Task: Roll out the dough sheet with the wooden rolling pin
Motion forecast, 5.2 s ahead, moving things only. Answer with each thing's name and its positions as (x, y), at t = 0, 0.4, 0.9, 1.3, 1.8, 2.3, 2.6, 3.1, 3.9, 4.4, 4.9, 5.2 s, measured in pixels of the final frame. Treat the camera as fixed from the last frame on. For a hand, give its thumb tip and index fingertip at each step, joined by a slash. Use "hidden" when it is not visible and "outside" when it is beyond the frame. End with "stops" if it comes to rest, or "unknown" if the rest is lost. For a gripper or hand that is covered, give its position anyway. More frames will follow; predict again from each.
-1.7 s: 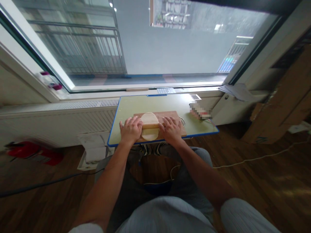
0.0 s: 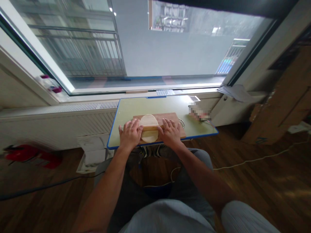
wooden rolling pin: (150, 128) (150, 126) (150, 123) (150, 123) (150, 126) (150, 125) (150, 124) (149, 123) (149, 122) (149, 119) (149, 117) (149, 116)
left hand: (141, 126)/(140, 120) (141, 121)/(141, 119) (140, 116)/(141, 118) (141, 117)/(142, 118) (139, 128)/(140, 123) (140, 127)/(142, 122) (140, 124)/(141, 120) (140, 121)/(141, 118) (140, 119)/(142, 117) (140, 115)/(141, 117) (139, 111)/(141, 114) (139, 108)/(141, 111)
right hand: (158, 126)/(162, 119) (157, 121)/(160, 118) (156, 116)/(158, 118) (158, 117)/(159, 117) (162, 128)/(161, 122) (159, 129)/(160, 120) (158, 125)/(159, 118) (157, 121)/(159, 116) (156, 118)/(158, 117) (156, 116)/(155, 118) (155, 111)/(155, 113) (154, 108)/(156, 112)

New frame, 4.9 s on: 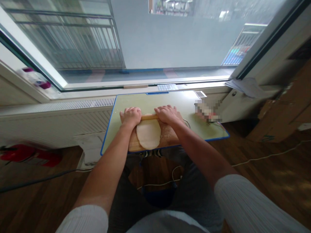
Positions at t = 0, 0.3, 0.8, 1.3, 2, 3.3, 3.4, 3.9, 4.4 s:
wooden rolling pin: (149, 117) (149, 116) (149, 116) (150, 117) (150, 119) (151, 123) (151, 124) (150, 126) (150, 129)
left hand: (138, 110)/(140, 113) (138, 107)/(140, 109) (139, 107)/(140, 110) (140, 110)/(141, 111) (140, 113)/(141, 116) (140, 123)/(139, 118) (140, 124)/(140, 118) (140, 132)/(139, 122) (140, 138)/(139, 126)
right hand: (157, 110)/(157, 112) (155, 106)/(157, 110) (156, 106)/(158, 109) (158, 112)/(157, 113) (158, 114)/(159, 116) (159, 122)/(162, 115) (159, 123)/(162, 116) (161, 130)/(163, 119) (162, 135)/(164, 123)

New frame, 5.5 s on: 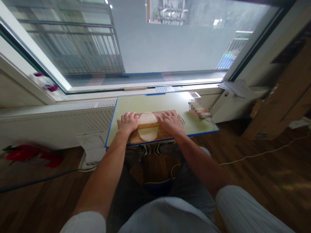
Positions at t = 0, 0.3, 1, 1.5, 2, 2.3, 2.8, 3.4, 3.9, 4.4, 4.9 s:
wooden rolling pin: (148, 126) (148, 127) (149, 129) (150, 131) (150, 134) (150, 135) (150, 131) (148, 127) (148, 124) stops
left hand: (136, 116)/(136, 114) (136, 118)/(136, 115) (136, 123)/(136, 120) (137, 128)/(136, 123) (137, 136)/(136, 128) (137, 135)/(136, 127) (136, 128)/(136, 123) (136, 119)/(136, 115) (136, 113)/(136, 111) (135, 113)/(135, 114) (138, 118)/(137, 115)
right hand: (160, 116)/(161, 114) (160, 118)/(161, 119) (161, 123)/(164, 118) (163, 131)/(166, 122) (164, 138)/(167, 128) (164, 139)/(168, 128) (163, 131)/(166, 122) (159, 120)/(161, 117) (156, 114)/(159, 111) (158, 120)/(162, 116) (158, 122)/(161, 117)

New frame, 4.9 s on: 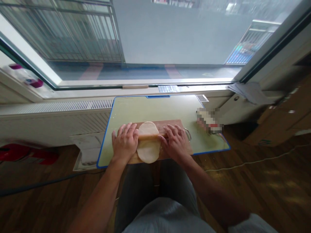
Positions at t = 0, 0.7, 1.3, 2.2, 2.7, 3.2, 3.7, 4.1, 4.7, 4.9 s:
wooden rolling pin: (149, 137) (148, 131) (147, 125) (149, 127) (149, 130) (150, 132) (151, 135) (151, 138) (152, 144) (151, 143)
left hand: (137, 131)/(136, 125) (136, 122)/(136, 119) (133, 111)/(135, 113) (138, 117)/(138, 116) (139, 123)/(138, 120) (139, 126)/(139, 123) (140, 132)/(138, 126) (140, 139)/(138, 129) (140, 152)/(138, 139) (138, 143)/(138, 134)
right hand: (160, 136)/(164, 128) (158, 124)/(161, 123) (157, 111)/(162, 114) (159, 118)/(160, 117) (159, 124)/(162, 124) (160, 128)/(164, 122) (162, 135)/(166, 125) (164, 143)/(167, 130) (166, 154)/(169, 140) (166, 141)/(168, 133)

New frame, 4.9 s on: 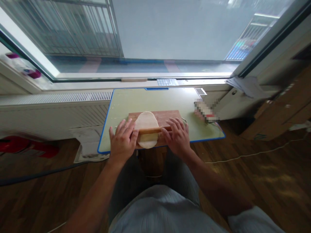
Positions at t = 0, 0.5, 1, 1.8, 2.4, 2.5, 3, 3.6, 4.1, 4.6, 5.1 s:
wooden rolling pin: (149, 130) (149, 131) (149, 135) (151, 141) (150, 138) (150, 137) (149, 133) (149, 128) (150, 132) (149, 131) (149, 127)
left hand: (136, 129)/(137, 122) (135, 120)/(134, 114) (134, 128)/(134, 122) (135, 141)/(134, 131) (135, 133)/(135, 125) (135, 132)/(135, 124) (135, 123)/(134, 117) (136, 118)/(134, 112) (137, 125)/(136, 120) (142, 134)/(140, 124) (142, 124)/(141, 117)
right hand: (164, 129)/(165, 121) (162, 121)/(163, 115) (164, 129)/(165, 123) (167, 146)/(168, 134) (165, 136)/(166, 128) (165, 134)/(166, 128) (163, 124)/(163, 121) (161, 116)/(162, 112) (164, 125)/(165, 120) (159, 140)/(160, 128) (156, 130)/(158, 119)

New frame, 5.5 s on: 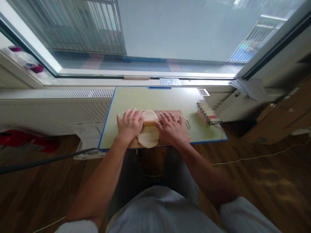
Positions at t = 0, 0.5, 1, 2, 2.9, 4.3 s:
wooden rolling pin: (150, 123) (149, 118) (148, 116) (148, 116) (149, 122) (150, 129)
left hand: (143, 116)/(142, 112) (141, 108)/(141, 106) (139, 103)/(139, 104) (140, 105)/(140, 105) (140, 115)/(140, 112) (137, 121)/(136, 116)
right hand: (156, 122)/(159, 113) (155, 112)/(157, 111) (155, 106)/(156, 107) (156, 108)/(158, 108) (157, 120)/(160, 112) (163, 123)/(164, 118)

